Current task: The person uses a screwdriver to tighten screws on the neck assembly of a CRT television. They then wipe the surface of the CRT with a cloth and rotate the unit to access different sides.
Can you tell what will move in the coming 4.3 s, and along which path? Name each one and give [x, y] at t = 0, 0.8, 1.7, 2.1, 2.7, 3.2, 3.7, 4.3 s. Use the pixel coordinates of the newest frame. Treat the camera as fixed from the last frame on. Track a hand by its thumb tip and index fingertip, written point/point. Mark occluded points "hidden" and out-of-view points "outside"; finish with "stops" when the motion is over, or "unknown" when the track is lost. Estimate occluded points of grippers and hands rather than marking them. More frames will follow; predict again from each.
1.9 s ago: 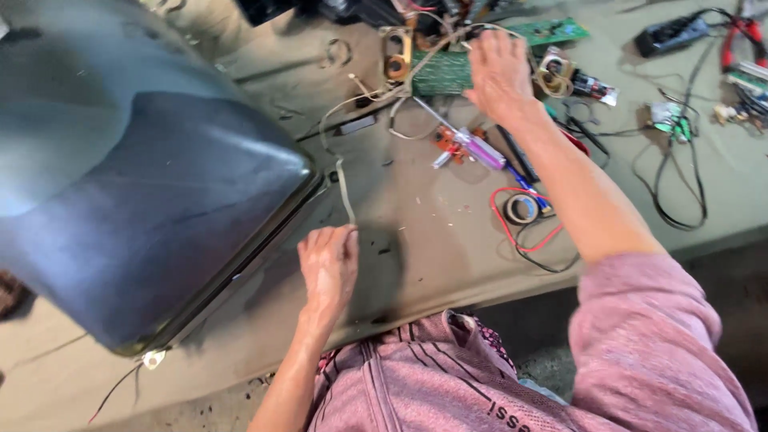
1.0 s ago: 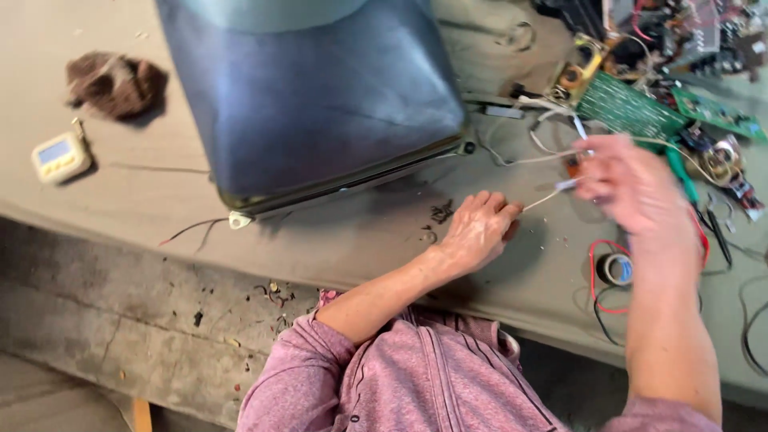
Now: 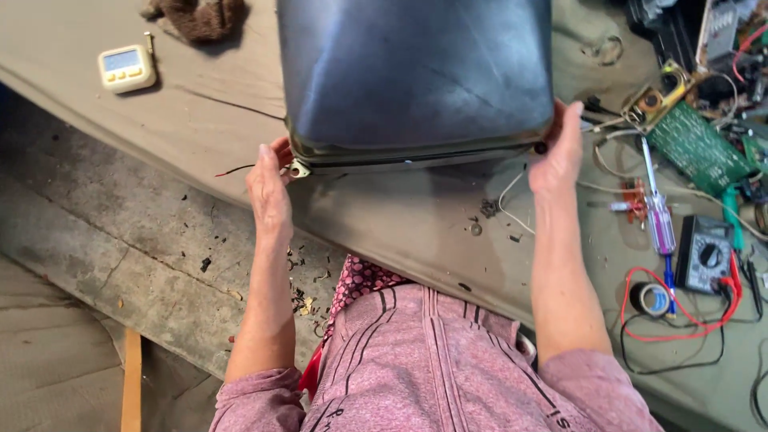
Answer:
pile of small dark screws and washers: [487, 210] [487, 210] [487, 210] [497, 202] [525, 196] [552, 189] stops
thin black wire with red tip: [236, 169] [241, 192] [257, 146] stops
left hand: [267, 145]/[290, 136] [281, 193]/[283, 190] [459, 259]/[466, 225] [486, 229]/[495, 194] [538, 206]/[546, 201] [480, 209]/[484, 196] [427, 209]/[434, 198] [307, 180]/[306, 172]
right hand: [576, 102]/[552, 95] [566, 159]/[555, 159] [549, 238]/[565, 222] [528, 226]/[544, 207] [578, 206]/[564, 204] [474, 242]/[470, 218] [513, 210]/[535, 179] [566, 154]/[581, 133]

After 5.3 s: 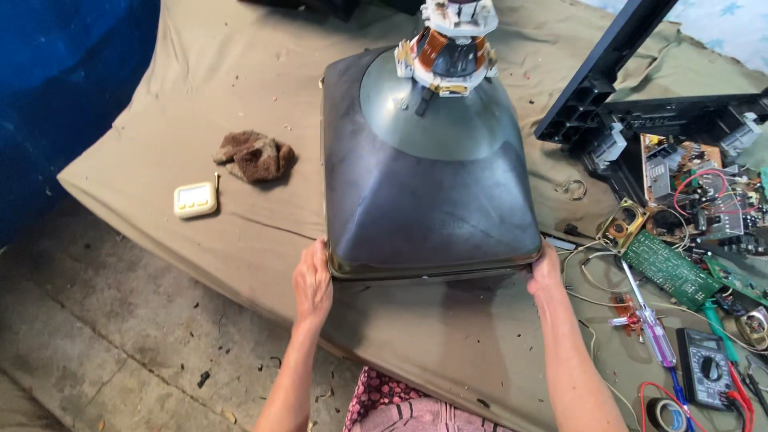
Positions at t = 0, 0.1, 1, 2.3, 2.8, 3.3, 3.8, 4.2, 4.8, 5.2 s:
CRT picture tube: [430, 150] [432, 151] [433, 145] [422, 140] [421, 145] [416, 150] [443, 152] [452, 156] [483, 158] [456, 155]
left hand: [315, 245]/[327, 244] [317, 248]/[326, 240] [323, 218]/[322, 252] [331, 168]/[320, 154] [329, 157]/[327, 143] [303, 157]/[309, 156] [302, 221]/[287, 208] [373, 277]/[323, 262] [364, 247]/[331, 231] [341, 272]/[353, 272]
right hand: [533, 235]/[522, 239] [534, 234]/[523, 235] [538, 229]/[528, 236] [555, 229]/[538, 236] [524, 234]/[502, 239] [490, 261]/[462, 261] [491, 265]/[465, 254] [496, 262]/[469, 252] [522, 245]/[512, 242] [529, 186]/[520, 184]

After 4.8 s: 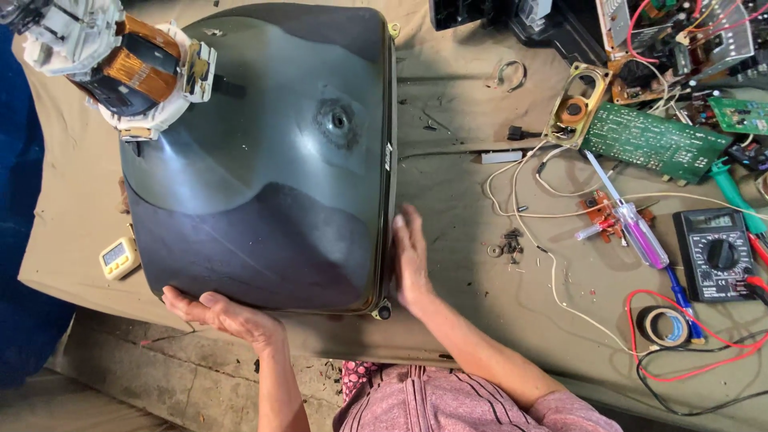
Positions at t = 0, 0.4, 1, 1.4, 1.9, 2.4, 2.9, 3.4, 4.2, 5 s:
CRT picture tube: [258, 156] [251, 158] [256, 165] [256, 170] [250, 171] [250, 169] [231, 183] [234, 183] [238, 191] [253, 190]
left hand: [204, 294]/[166, 289] [202, 320]/[228, 307] [193, 322]/[196, 318] [136, 293]/[144, 276] [152, 294]/[158, 281] [133, 297]/[154, 290] [114, 294]/[128, 282] [99, 291]/[98, 280] [91, 255]/[87, 247] [133, 208]/[6, 171]
right hand: [397, 215]/[405, 201] [408, 120]/[409, 115] [386, 119]/[367, 127] [383, 150]/[375, 153] [374, 161]/[372, 148] [352, 29]/[354, 8] [255, 12]/[283, 36] [288, 0]/[306, 26] [354, 45]/[366, 67] [315, 33]/[348, 61]

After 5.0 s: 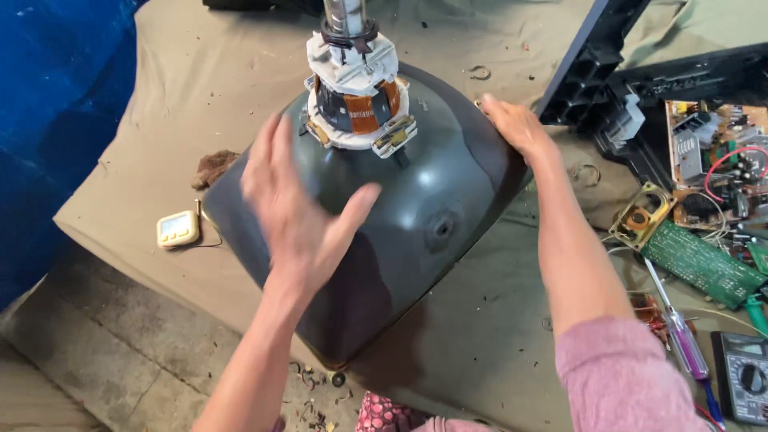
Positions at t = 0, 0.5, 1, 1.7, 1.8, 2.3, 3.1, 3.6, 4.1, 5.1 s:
CRT picture tube: [366, 204] [380, 200] [373, 195] [360, 191] [358, 195] [359, 193] [361, 211] [350, 207] [352, 207] [367, 205]
brown cloth: [215, 169] [215, 169] [215, 169] [215, 169] [215, 169] [215, 169] [215, 169] [224, 156] [157, 114] [209, 154]
left hand: [367, 187]/[284, 126] [407, 119]/[345, 65] [379, 119]/[330, 62] [303, 341]/[250, 302] [317, 341]/[249, 300] [286, 329]/[232, 281] [207, 301]/[209, 263] [219, 164]/[221, 146] [131, 141]/[131, 134] [195, 322]/[217, 295]
right hand: [487, 98]/[489, 125] [495, 109]/[477, 132] [501, 125]/[494, 147] [502, 136]/[488, 160] [502, 139]/[487, 158] [508, 157]/[493, 172] [524, 221]/[507, 240] [490, 227]/[490, 199] [487, 227]/[492, 202] [522, 221]/[510, 218]

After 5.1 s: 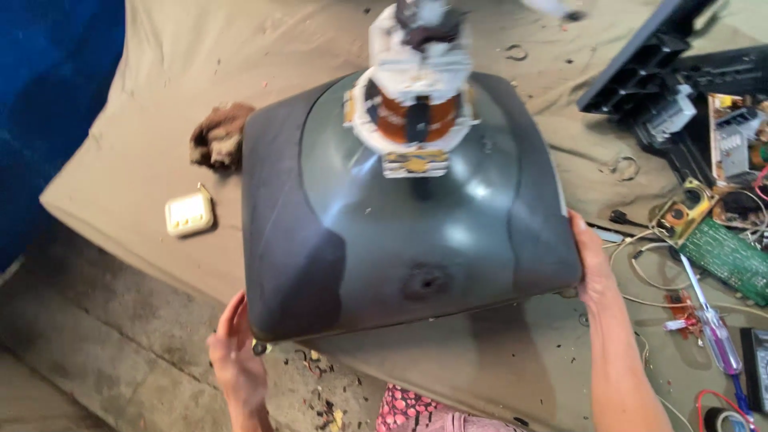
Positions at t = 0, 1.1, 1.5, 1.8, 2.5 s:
CRT picture tube: [408, 198] [398, 203] [399, 210] [397, 217] [487, 210]
left hand: [223, 327]/[241, 294] [235, 258]/[237, 226] [229, 256]/[235, 223] [230, 245]/[231, 217] [488, 200]/[409, 100]
right hand: [572, 218]/[554, 213] [539, 207]/[531, 199] [559, 194]/[549, 181] [564, 215]/[553, 200] [606, 247]/[595, 225]

